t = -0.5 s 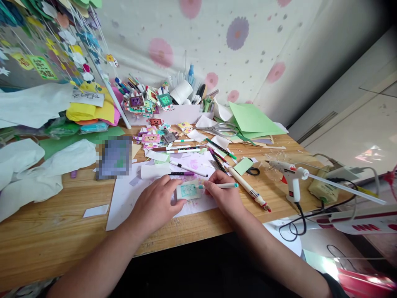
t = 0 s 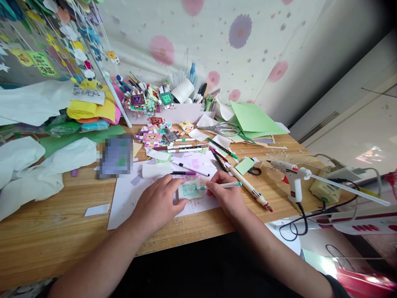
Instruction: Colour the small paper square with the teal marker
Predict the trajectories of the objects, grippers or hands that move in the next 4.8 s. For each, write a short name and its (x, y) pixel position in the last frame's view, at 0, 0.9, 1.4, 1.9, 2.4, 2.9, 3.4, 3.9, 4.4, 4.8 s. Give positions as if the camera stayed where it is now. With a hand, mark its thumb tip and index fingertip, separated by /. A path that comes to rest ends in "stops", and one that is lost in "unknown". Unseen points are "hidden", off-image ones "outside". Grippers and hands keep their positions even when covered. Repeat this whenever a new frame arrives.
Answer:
teal marker with white barrel: (223, 185) (219, 188) (219, 190) (216, 189) (217, 190) (214, 189) (213, 190) (214, 188) (218, 188) (219, 187)
right hand: (205, 182)/(211, 187) (202, 186)/(208, 190) (200, 188)/(207, 192) (198, 187)/(205, 192) (197, 188)/(204, 193) (196, 187)/(203, 192) (194, 187)/(201, 191) (197, 185)/(203, 190) (200, 184)/(205, 189) (201, 183)/(207, 188)

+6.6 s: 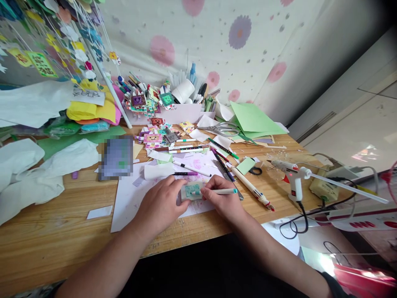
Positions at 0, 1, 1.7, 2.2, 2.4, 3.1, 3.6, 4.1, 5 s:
right hand: (201, 189)/(207, 194) (205, 188)/(210, 193) (206, 189)/(211, 194) (209, 184)/(215, 190) (209, 182)/(214, 188) (198, 188)/(204, 190) (196, 188)/(203, 192) (205, 184)/(210, 189) (206, 187)/(212, 192)

